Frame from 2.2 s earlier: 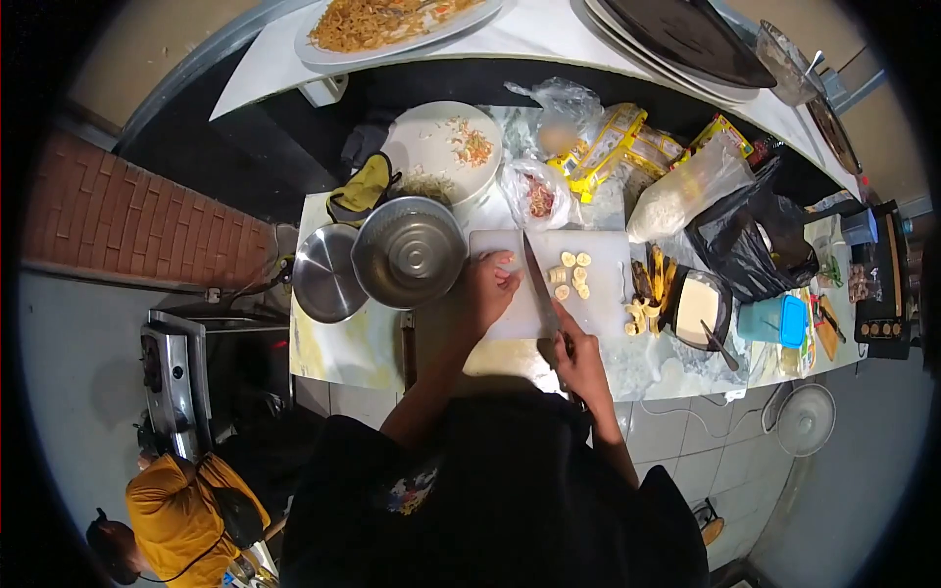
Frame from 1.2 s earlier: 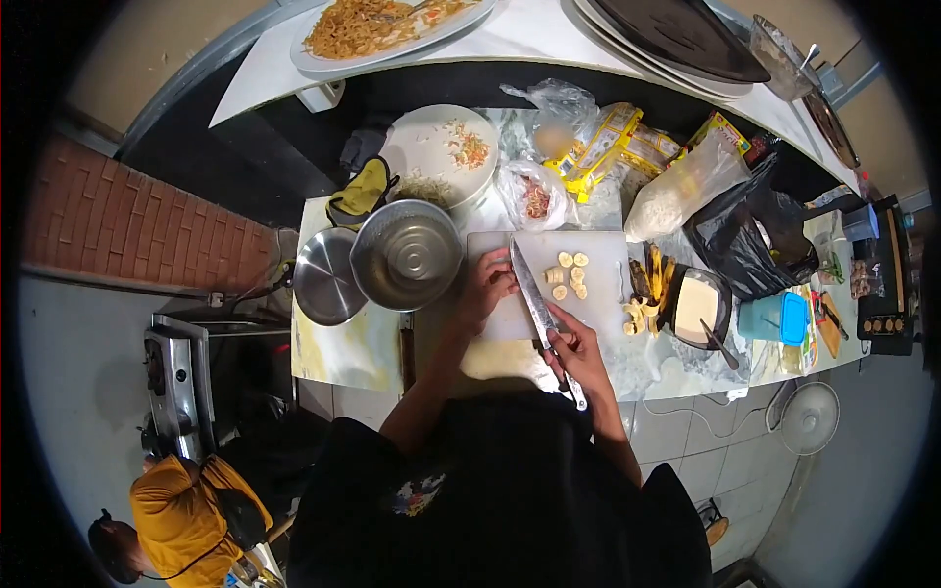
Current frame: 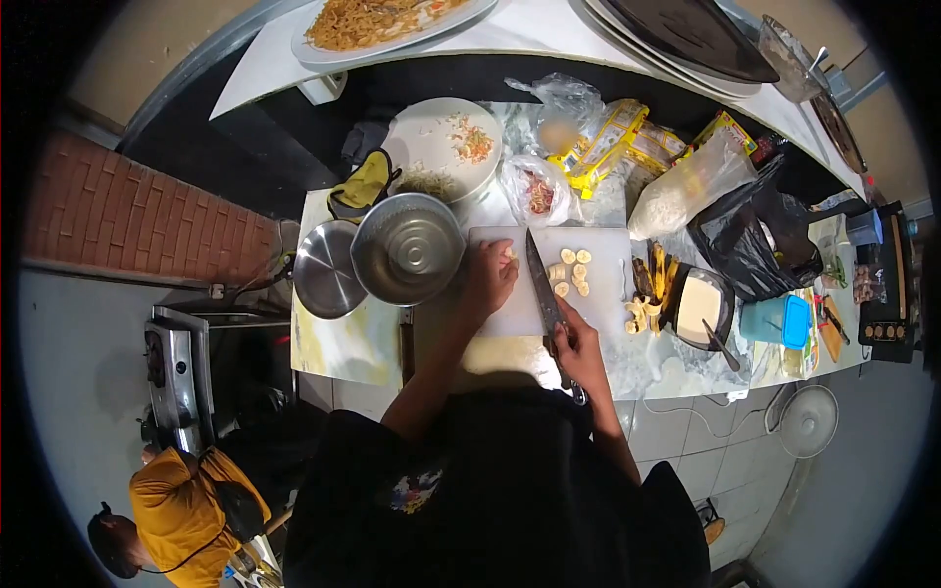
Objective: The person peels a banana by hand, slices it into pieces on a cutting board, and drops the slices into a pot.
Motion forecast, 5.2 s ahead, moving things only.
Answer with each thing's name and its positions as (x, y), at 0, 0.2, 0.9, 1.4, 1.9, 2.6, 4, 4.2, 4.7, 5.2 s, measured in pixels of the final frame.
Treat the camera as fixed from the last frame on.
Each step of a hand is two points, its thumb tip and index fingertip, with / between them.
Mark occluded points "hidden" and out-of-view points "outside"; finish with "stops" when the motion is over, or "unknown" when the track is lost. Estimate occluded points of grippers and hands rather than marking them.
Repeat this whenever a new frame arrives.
large kitchen knife: (548, 304) (546, 302) (543, 297) (539, 294) (541, 299) (538, 300) (544, 297) (551, 291) (560, 293) (560, 286)
banana slice: (509, 253) (512, 251) (512, 256) (515, 265) (516, 263) (515, 265) (517, 265) (519, 267) (519, 270) hidden
left hand: (514, 267)/(510, 242) (514, 268)/(513, 243) (509, 266)/(509, 251) (512, 275)/(514, 260) (518, 273)/(511, 251) (516, 274)/(509, 255) (517, 274)/(512, 253) (520, 277)/(519, 252) (518, 276)/(525, 266) (499, 263)/(505, 254)
right hand: (557, 329)/(557, 296) (558, 329)/(556, 297) (557, 332)/(557, 298) (554, 335)/(555, 296) (556, 337)/(552, 298) (548, 340)/(547, 299) (556, 335)/(552, 295) (563, 336)/(562, 292) (570, 332)/(570, 291) (570, 315)/(571, 282)

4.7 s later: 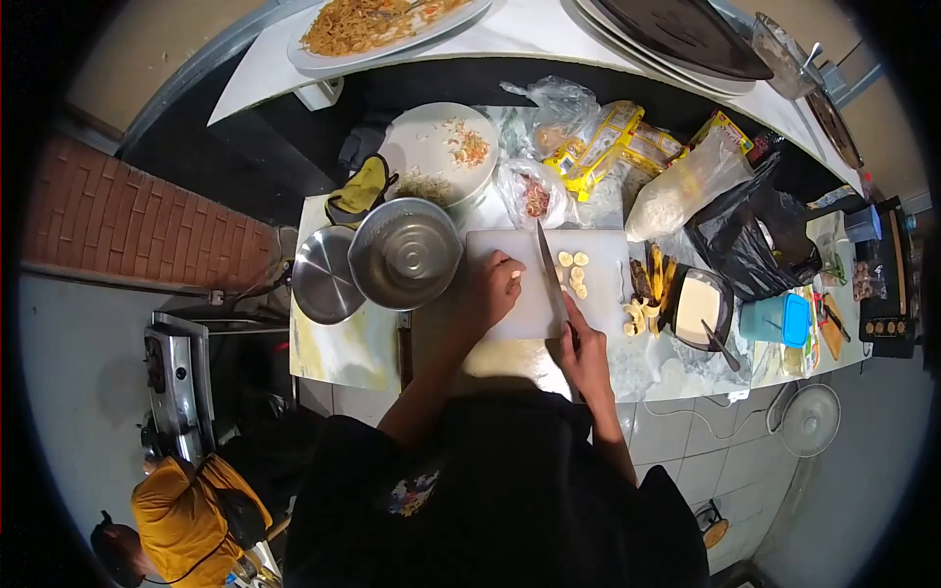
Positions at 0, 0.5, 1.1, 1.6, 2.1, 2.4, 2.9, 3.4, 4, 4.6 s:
large kitchen knife: (557, 295) (558, 289) (555, 294) (575, 297) (601, 307) (598, 309) (592, 305) (560, 304) (542, 299) (560, 301)
thick banana slice: (554, 275) (554, 275) (554, 275) (554, 275) (554, 275) (555, 275) (549, 273) (524, 261) stops
left hand: (516, 280)/(522, 269) (496, 266)/(502, 257) (401, 241)/(402, 230) (417, 225)/(420, 214) (548, 287)/(557, 264) (547, 285)/(559, 265) (544, 284)/(553, 266) (526, 271)/(522, 255) (529, 279)/(523, 265) (526, 275)/(530, 255)
right hand: (568, 334)/(568, 293) (568, 318)/(568, 285) (566, 326)/(566, 286) (578, 327)/(585, 290) (599, 334)/(610, 301) (597, 338)/(608, 305) (592, 339)/(602, 304) (566, 337)/(572, 301) (551, 338)/(553, 297) (567, 336)/(571, 297)

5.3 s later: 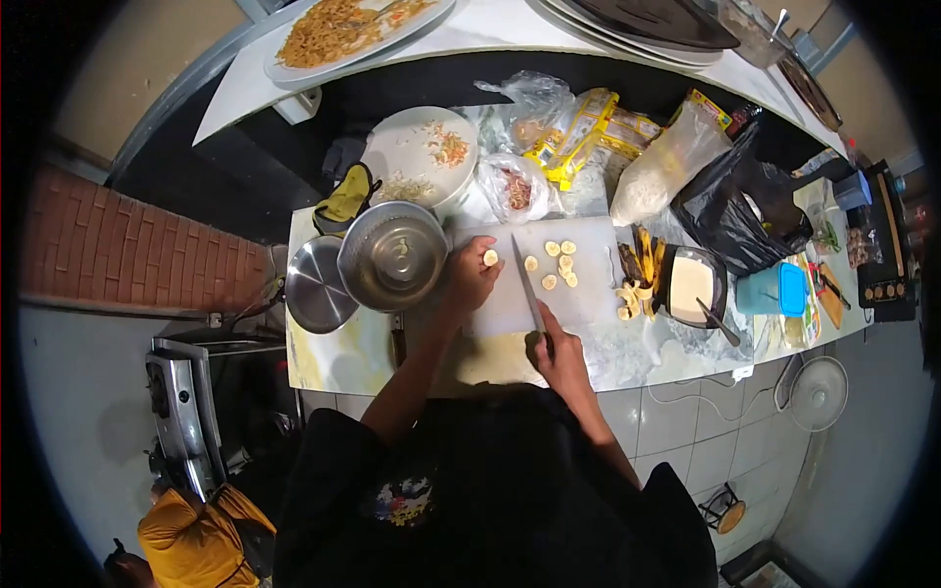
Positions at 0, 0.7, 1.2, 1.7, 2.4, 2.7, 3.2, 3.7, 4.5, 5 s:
left hand: (499, 262)/(497, 244) (505, 270)/(510, 238) (506, 276)/(502, 249) (503, 279)/(499, 250) (502, 277)/(497, 248) (500, 276)/(496, 248) (506, 276)/(490, 231) (505, 278)/(494, 236) (501, 277)/(494, 250) (497, 280)/(492, 262)

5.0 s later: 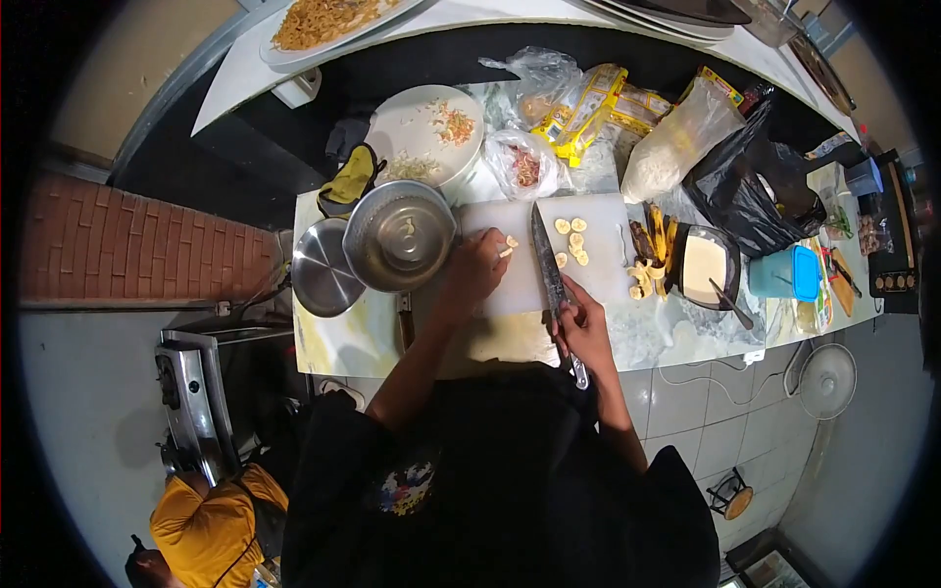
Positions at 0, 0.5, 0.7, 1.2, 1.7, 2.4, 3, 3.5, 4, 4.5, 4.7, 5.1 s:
large kitchen knife: (554, 288) (555, 288) (555, 288) (556, 287) (554, 285) (547, 285) (533, 280) (528, 280) stops
left hand: (506, 259)/(500, 240) (505, 257)/(504, 242) (503, 253)/(503, 235) (514, 249)/(513, 229) (497, 252)/(503, 229) (497, 265)/(498, 231) (505, 257)/(498, 228) (503, 257)/(492, 227) (503, 258)/(492, 226) (502, 258)/(493, 227) (501, 259)/(488, 223) (506, 257)/(488, 217)
right hand: (562, 308)/(559, 276) (562, 308)/(559, 276) (562, 307)/(559, 277) (564, 309)/(561, 276) (563, 310)/(560, 276) (557, 306)/(556, 273) (551, 317)/(546, 276) (547, 320)/(537, 279) (541, 325)/(534, 279) (547, 323)/(537, 277) stops

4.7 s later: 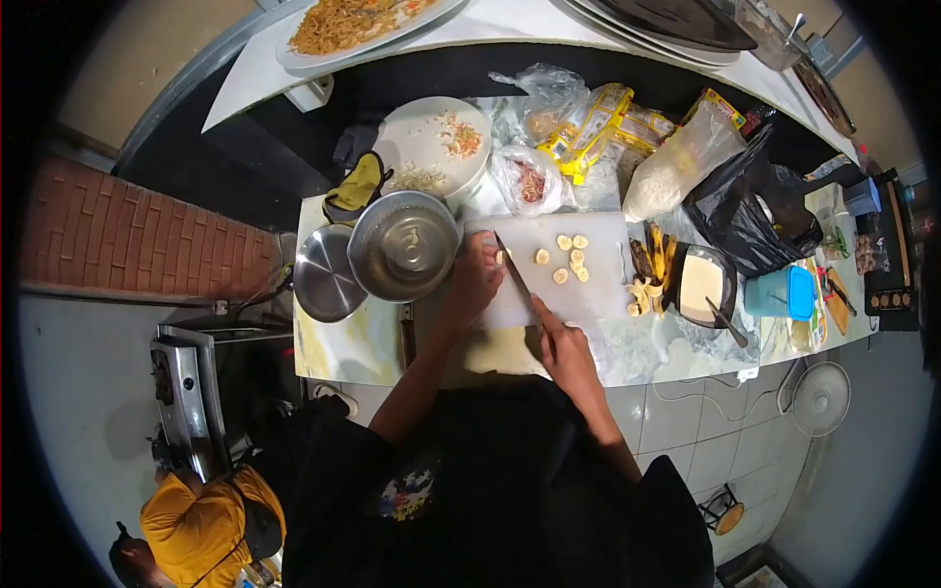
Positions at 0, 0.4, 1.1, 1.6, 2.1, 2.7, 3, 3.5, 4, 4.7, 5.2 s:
large kitchen knife: (526, 295) (524, 297) (482, 298) (518, 279) (555, 289) (586, 287) (601, 286) (586, 305) (585, 300) (593, 304) (593, 305)
thick banana slice: (500, 257) (494, 256) (419, 233) (418, 239) stops
left hand: (503, 272)/(491, 237) (508, 271)/(492, 230) (421, 241)/(427, 233) (404, 235)/(411, 227) (403, 222)/(402, 217) (400, 233)/(404, 210) (483, 233)/(486, 213) (539, 264)/(546, 246) (533, 255)/(543, 241) (555, 260)/(558, 248) (559, 261)/(558, 245)
right hand: (546, 337)/(538, 295) (544, 331)/(537, 292) (496, 310)/(476, 278) (532, 301)/(516, 265) (566, 310)/(558, 272) (597, 313)/(591, 274) (608, 313)/(609, 272) (592, 329)/(593, 296) (594, 328)/(594, 295) (600, 331)/(601, 297) (599, 328)/(603, 293)

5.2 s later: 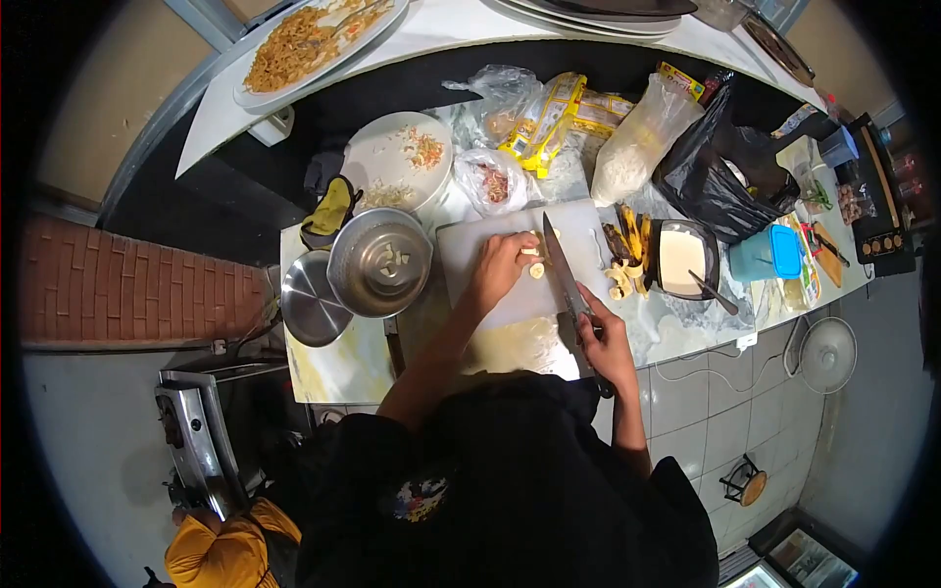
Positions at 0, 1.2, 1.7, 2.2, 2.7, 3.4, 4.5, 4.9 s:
large kitchen knife: (572, 294) (560, 299) (532, 300) (521, 294) (520, 297) (517, 296) (524, 295) (544, 290)
banana slice: (529, 251) (521, 236) (490, 255) stops
left hand: (534, 256)/(530, 240) (521, 240)/(521, 229) (493, 259)/(489, 250) (488, 275)/(483, 256) (494, 272)/(487, 259) stops
right hand: (581, 317)/(580, 281) (574, 326)/(567, 291) (549, 330)/(542, 295) (540, 335)/(533, 292) (542, 337)/(529, 293) (544, 336)/(527, 292) (546, 328)/(536, 293) (561, 316)/(555, 284)

